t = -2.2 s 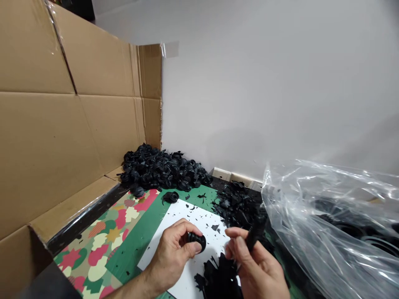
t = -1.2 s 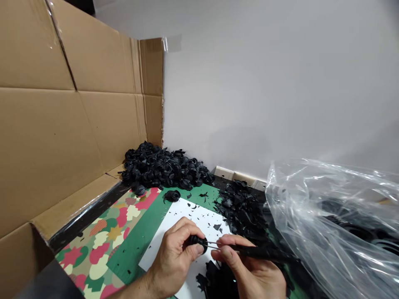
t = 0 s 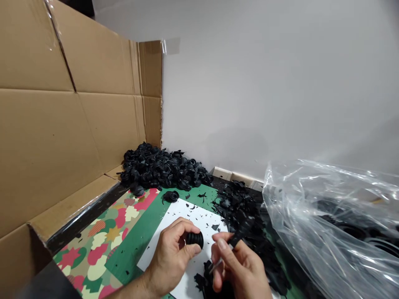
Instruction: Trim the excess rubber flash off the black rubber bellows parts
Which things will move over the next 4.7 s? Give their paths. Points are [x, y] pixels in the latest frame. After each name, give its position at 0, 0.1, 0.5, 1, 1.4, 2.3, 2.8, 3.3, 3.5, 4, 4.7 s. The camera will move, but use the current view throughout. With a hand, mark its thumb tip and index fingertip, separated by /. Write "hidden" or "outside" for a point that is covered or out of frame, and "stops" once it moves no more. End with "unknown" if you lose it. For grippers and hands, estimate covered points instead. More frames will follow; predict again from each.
black-handled trimming tweezers: [228, 248] [226, 244] [224, 243] [224, 243] [222, 241] [227, 248] [228, 237] [281, 243] [310, 246] [309, 241] [296, 245]
black rubber bellows: [195, 240] [195, 240] [197, 241] [198, 241] [198, 239] [187, 223] hidden hidden hidden hidden hidden
black rubber bellows with ragged flash: hidden hidden hidden hidden hidden hidden hidden hidden [220, 284] [213, 254] [218, 233]
left hand: [199, 247]/[202, 237] [199, 247]/[202, 237] [204, 252]/[203, 234] [203, 246]/[200, 233] [204, 243]/[200, 230] [185, 201]/[188, 228] [275, 188]/[264, 186] [302, 199]/[295, 196] [235, 230]/[229, 241] [202, 248]/[213, 247] [215, 212]/[208, 219]
right hand: [220, 236]/[215, 242] [211, 239]/[207, 243] [207, 240]/[206, 251] [207, 239]/[207, 252] [208, 237]/[206, 250] [227, 234]/[210, 243] [223, 221]/[204, 234] unknown

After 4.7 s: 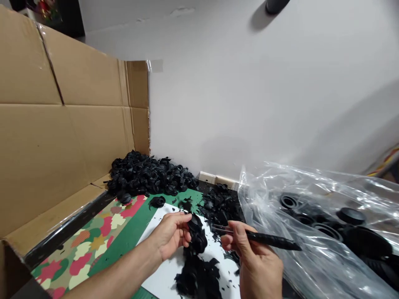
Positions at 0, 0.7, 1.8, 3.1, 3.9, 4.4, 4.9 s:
black-handled trimming tweezers: [257, 237] [220, 250] [230, 250] [209, 235] [190, 256] [211, 227] [198, 238]
black rubber bellows with ragged flash: [196, 233] [187, 233] [188, 233] [190, 234] [188, 242] [177, 221] [175, 224]
left hand: [196, 215]/[190, 221] [192, 236]/[187, 226] [194, 232]/[187, 227] [183, 222]/[177, 208] [185, 238]/[195, 238] [186, 225]/[184, 210] [175, 207]/[175, 223]
right hand: [235, 223]/[231, 225] [208, 235]/[204, 239] [204, 238]/[203, 237] [198, 235]/[196, 239] [200, 256]/[192, 261] [208, 227]/[210, 240] [197, 236]/[190, 222]

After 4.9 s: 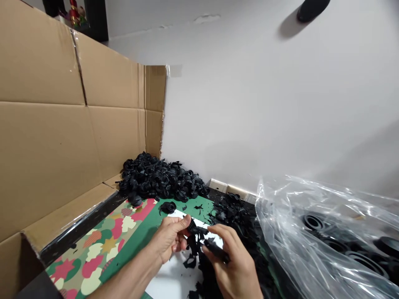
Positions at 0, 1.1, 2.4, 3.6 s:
black-handled trimming tweezers: [216, 250] hidden [249, 236] [245, 252]
black rubber bellows with ragged flash: [192, 233] [176, 220] [201, 244] [197, 230]
left hand: [192, 213]/[189, 230] [178, 199]/[173, 213] [200, 233]/[200, 235] [193, 216]/[200, 232]

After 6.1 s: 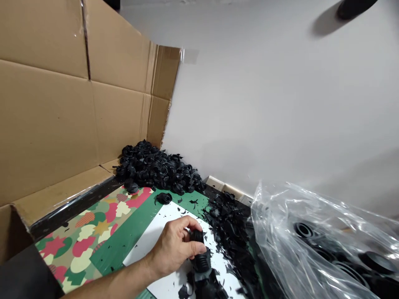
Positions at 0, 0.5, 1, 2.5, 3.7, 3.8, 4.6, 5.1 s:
black-handled trimming tweezers: hidden hidden hidden [267, 259] [248, 266] [231, 281] [272, 267] [246, 268]
left hand: [204, 249]/[201, 234] [204, 257]/[204, 237] [204, 255]/[206, 237] [202, 246]/[205, 239] [201, 248]/[205, 242] [202, 251]/[206, 248] [202, 252]/[204, 243] [196, 248]/[200, 240]

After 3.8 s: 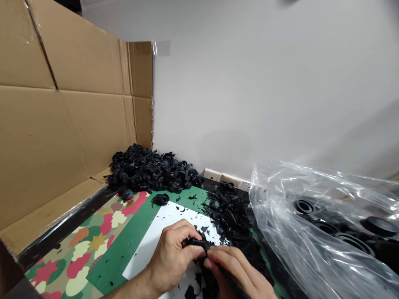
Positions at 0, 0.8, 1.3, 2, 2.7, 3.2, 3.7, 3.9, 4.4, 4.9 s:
black-handled trimming tweezers: [232, 278] [271, 255] [246, 261] [230, 281] [269, 252] [243, 266] [221, 284] [265, 264] [264, 255] [261, 249]
left hand: [202, 250]/[205, 247] [202, 251]/[203, 241] [197, 248]/[199, 239] [200, 250]/[200, 245] [199, 250]/[199, 244] [206, 248]/[201, 246] [202, 253]/[203, 251] [199, 255]/[201, 251] [203, 253]/[200, 242] [203, 245]/[197, 232]
right hand: [218, 253]/[213, 253] [245, 246]/[236, 245] [221, 254]/[217, 248] [207, 259]/[200, 259] [237, 243]/[234, 238] [215, 259]/[213, 252] [216, 260]/[207, 259] [235, 245]/[232, 241] [236, 245]/[233, 241] [239, 243]/[229, 241]

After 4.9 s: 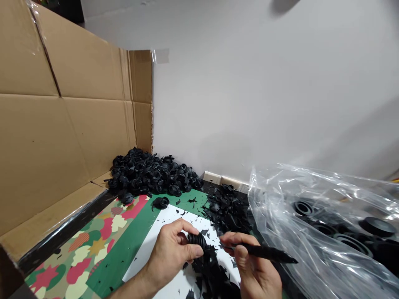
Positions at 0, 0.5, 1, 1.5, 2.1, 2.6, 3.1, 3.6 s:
black-handled trimming tweezers: [261, 252] [211, 247] [226, 244] [225, 244] [255, 252] [250, 264] [262, 263] [261, 256]
black rubber bellows with ragged flash: [196, 243] [194, 244] [201, 248] [198, 247] [196, 244] [193, 244] [197, 252] [194, 246]
left hand: [204, 248]/[197, 236] [195, 221]/[192, 238] [211, 265]/[207, 239] [203, 253]/[202, 243] [199, 247]/[201, 244] [200, 249]/[202, 246] [204, 256]/[205, 255] [204, 251]/[201, 244]
right hand: [239, 245]/[229, 244] [201, 246]/[198, 253] [211, 243]/[210, 256] [214, 241]/[213, 250] [233, 249]/[229, 246] [220, 255]/[220, 251] [233, 247]/[228, 250] [230, 246]/[230, 243]

